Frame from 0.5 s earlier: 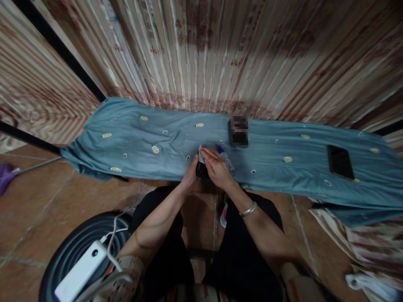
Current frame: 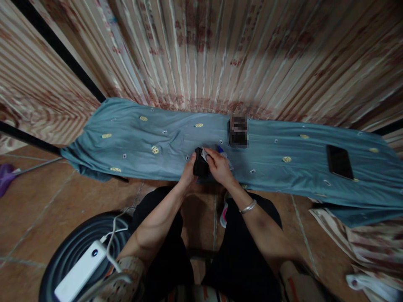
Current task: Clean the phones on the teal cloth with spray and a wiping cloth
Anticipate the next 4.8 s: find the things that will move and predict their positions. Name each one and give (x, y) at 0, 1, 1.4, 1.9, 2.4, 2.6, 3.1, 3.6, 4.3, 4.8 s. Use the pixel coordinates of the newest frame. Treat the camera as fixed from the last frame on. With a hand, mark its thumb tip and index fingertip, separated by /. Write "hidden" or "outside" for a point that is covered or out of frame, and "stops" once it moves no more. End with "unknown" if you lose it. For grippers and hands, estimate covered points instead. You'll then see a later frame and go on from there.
black flip phone: (200, 164) (196, 159) (191, 156) (191, 156) (196, 155) (200, 165) (203, 167) (201, 163) stops
small gray wiping cloth: (204, 154) (201, 160) (199, 167) (199, 171) (194, 164) (197, 159) (204, 157) stops
left hand: (196, 152)/(202, 151) (190, 147)/(198, 152) (184, 146)/(194, 150) (183, 146)/(194, 150) (190, 149)/(197, 158) (196, 153)/(199, 156) (204, 156)/(207, 161) (198, 152)/(203, 158) (195, 150)/(201, 155) (194, 150)/(199, 154)
right hand: (206, 157)/(200, 149) (204, 159)/(199, 153) (202, 163)/(197, 159) (204, 168)/(196, 165) (197, 167)/(190, 160) (201, 161)/(194, 154) (207, 155)/(200, 150) (206, 154)/(201, 151) (205, 156)/(200, 151) (204, 157)/(200, 152)

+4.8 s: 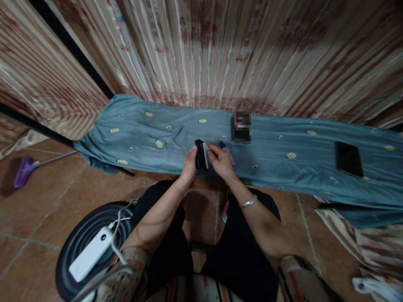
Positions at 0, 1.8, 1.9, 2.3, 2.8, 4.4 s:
small gray wiping cloth: (206, 154) (199, 160) (198, 160) (196, 161) (202, 160) (210, 154)
right hand: (207, 152)/(202, 147) (204, 160)/(198, 155) (202, 161)/(195, 156) (200, 160)/(193, 156) (205, 161)/(200, 152) (215, 154)/(205, 146)

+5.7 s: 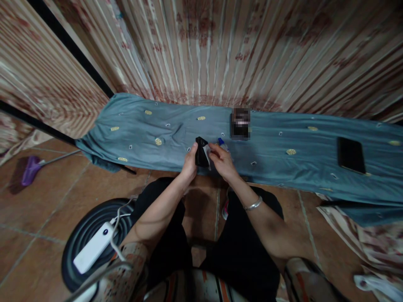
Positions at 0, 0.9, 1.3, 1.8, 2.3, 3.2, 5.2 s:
black flip phone: (201, 153) (194, 151) (196, 149) (196, 148) (195, 149) (195, 143) (195, 141)
small gray wiping cloth: (207, 154) (201, 158) (195, 158) (197, 158) (198, 159) (201, 156) (206, 157)
left hand: (198, 140)/(202, 146) (187, 144)/(194, 143) (191, 144)/(195, 150) (191, 141)/(196, 147) (190, 138)/(195, 144) (193, 136)/(196, 144) (186, 133)/(192, 131)
right hand: (208, 153)/(204, 145) (204, 160)/(199, 152) (200, 160)/(193, 153) (202, 160)/(195, 153) (202, 160)/(195, 153) (203, 158)/(196, 147) (207, 152)/(207, 147)

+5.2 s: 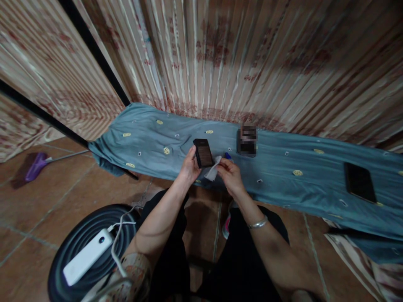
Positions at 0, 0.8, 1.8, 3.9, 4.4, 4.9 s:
black flip phone: (203, 154) (213, 170) (204, 157) (203, 150) (203, 150) (210, 152)
small gray wiping cloth: (213, 170) (216, 160) (201, 161) (205, 154) (199, 157) (208, 151)
left hand: (195, 145)/(201, 144) (211, 160)/(219, 159) (202, 150)/(204, 155) (197, 143)/(204, 144) (196, 144)/(205, 145) (204, 147)/(211, 146)
right hand: (215, 165)/(215, 161) (221, 161)/(213, 154) (207, 165)/(197, 158) (210, 159)/(202, 152) (205, 162)/(195, 155) (211, 158)/(204, 151)

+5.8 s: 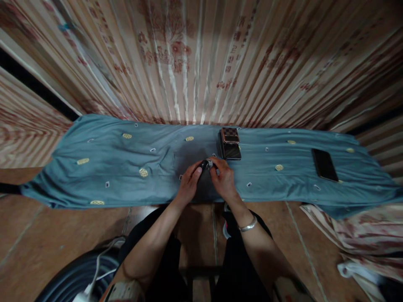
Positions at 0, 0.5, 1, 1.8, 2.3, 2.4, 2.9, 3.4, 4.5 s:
black flip phone: (204, 169) (200, 170) (191, 166) (187, 166) (189, 166) (189, 166) (190, 166) (201, 168) (215, 173)
small gray wiping cloth: (210, 164) (208, 169) (201, 175) (195, 175) (192, 175) (192, 174) (196, 172) (217, 161) (230, 149)
left hand: (200, 168)/(204, 163) (197, 162)/(202, 162) (182, 156)/(193, 159) (180, 160)/(188, 158) (185, 162)/(192, 160) (183, 161)/(191, 158) (183, 161)/(193, 157) (191, 163)/(199, 163) (210, 171)/(216, 178)
right hand: (213, 166)/(205, 160) (210, 164)/(204, 159) (202, 173)/(195, 169) (197, 176)/(191, 174) (194, 177)/(188, 176) (195, 177)/(189, 175) (199, 175)/(193, 171) (220, 163)/(214, 155) (235, 153)/(229, 146)

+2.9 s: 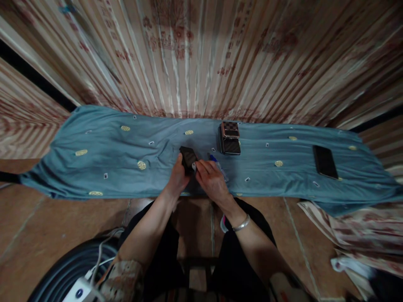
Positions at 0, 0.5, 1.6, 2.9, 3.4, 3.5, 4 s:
black flip phone: (188, 160) (199, 162) (213, 167) (205, 157) (207, 165) (208, 166) (211, 166)
small gray wiping cloth: (194, 166) (215, 155) (229, 143) (199, 160) (207, 151) (212, 148) (226, 143)
left hand: (181, 154)/(191, 150) (190, 157)/(198, 157) (208, 165)/(214, 172) (193, 154)/(201, 163) (198, 158)/(208, 171) (202, 159)/(210, 172) (204, 160)/(213, 173)
right hand: (197, 169)/(191, 164) (218, 157)/(212, 149) (234, 147)/(228, 140) (205, 165)/(195, 158) (212, 158)/(204, 148) (217, 153)/(209, 144) (229, 148)/(225, 137)

